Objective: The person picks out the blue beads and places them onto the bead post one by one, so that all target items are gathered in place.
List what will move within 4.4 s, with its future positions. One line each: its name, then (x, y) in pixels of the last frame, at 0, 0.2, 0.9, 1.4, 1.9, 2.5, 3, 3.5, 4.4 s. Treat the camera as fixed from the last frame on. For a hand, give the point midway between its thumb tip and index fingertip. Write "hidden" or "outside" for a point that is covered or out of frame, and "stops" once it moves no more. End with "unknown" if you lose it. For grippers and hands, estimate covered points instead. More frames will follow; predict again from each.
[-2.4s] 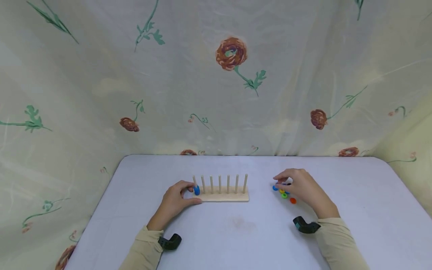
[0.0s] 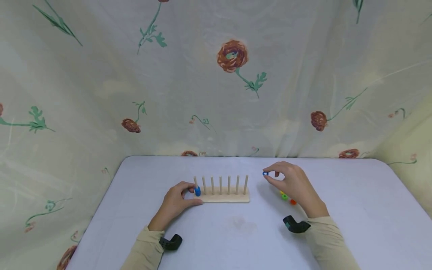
blue ring bead: (265, 174) (257, 169) (217, 171) (197, 174) (195, 177) (197, 187) stops
right hand: (265, 172) (258, 169) (220, 169) (202, 172) (199, 174) (199, 173) (203, 170) (224, 165) (276, 174)

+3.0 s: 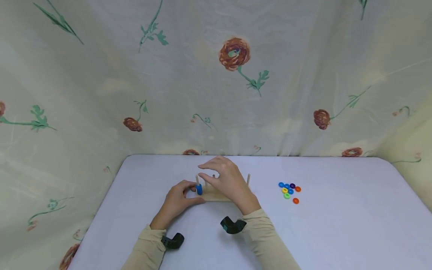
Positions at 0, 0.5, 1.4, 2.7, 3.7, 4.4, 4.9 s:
blue ring bead: (281, 184) (281, 184) (281, 184) (281, 184) (278, 176) (268, 170) (244, 164)
right hand: (205, 169) (226, 164) (278, 173) (279, 182) (277, 175) (267, 169) (245, 162)

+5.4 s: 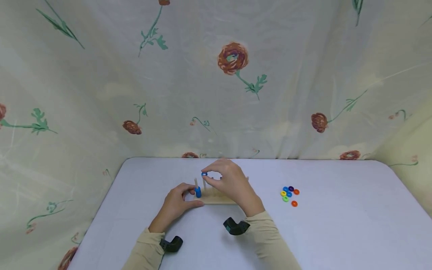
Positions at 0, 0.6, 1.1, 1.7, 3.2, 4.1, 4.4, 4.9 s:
blue ring bead: (205, 174) (195, 178) (197, 187) stops
right hand: (209, 172) (200, 176) (199, 176) (201, 175) (270, 171) (288, 192) (288, 192) (286, 188)

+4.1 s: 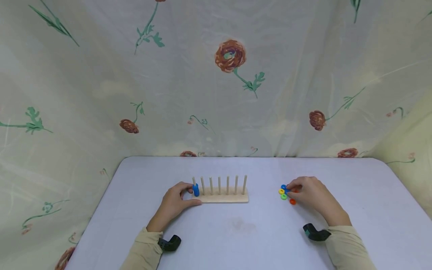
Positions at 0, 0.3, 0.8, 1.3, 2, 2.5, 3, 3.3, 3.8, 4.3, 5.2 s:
blue ring bead: (287, 191) (287, 191) (285, 188) (283, 187) (272, 184) (250, 169) (216, 169) (201, 174) (193, 176) (195, 185) (195, 185)
right hand: (287, 190) (287, 190) (284, 187) (282, 186) (272, 182) (252, 168) (220, 169) (206, 172) (198, 174) stops

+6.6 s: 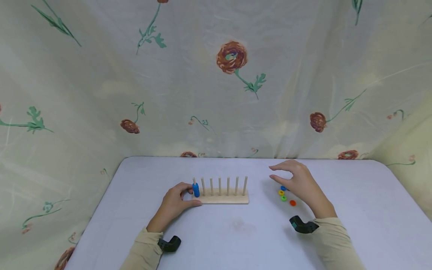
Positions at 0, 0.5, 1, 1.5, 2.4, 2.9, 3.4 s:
blue ring bead: (283, 188) (283, 188) (283, 188) (283, 185) (275, 181) (253, 170) (225, 169)
right hand: (271, 170) (284, 180) (283, 185) (282, 183) (274, 180) (254, 168) (229, 167)

